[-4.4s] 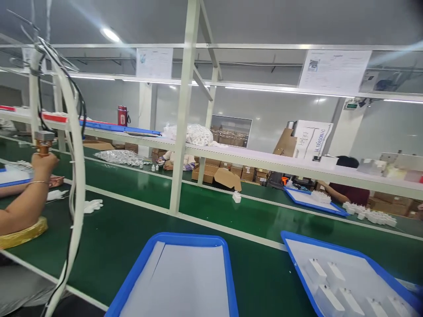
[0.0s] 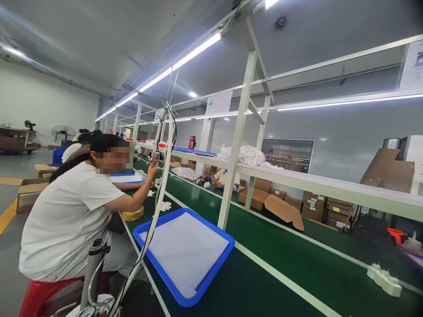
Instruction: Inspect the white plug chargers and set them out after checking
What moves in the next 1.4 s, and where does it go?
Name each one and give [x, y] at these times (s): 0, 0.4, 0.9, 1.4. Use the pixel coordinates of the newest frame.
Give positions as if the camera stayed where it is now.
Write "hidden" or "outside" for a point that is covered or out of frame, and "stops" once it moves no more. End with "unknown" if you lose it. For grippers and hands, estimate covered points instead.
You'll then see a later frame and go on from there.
empty blue tray with white liner: [184, 249] [186, 249] [229, 251] outside

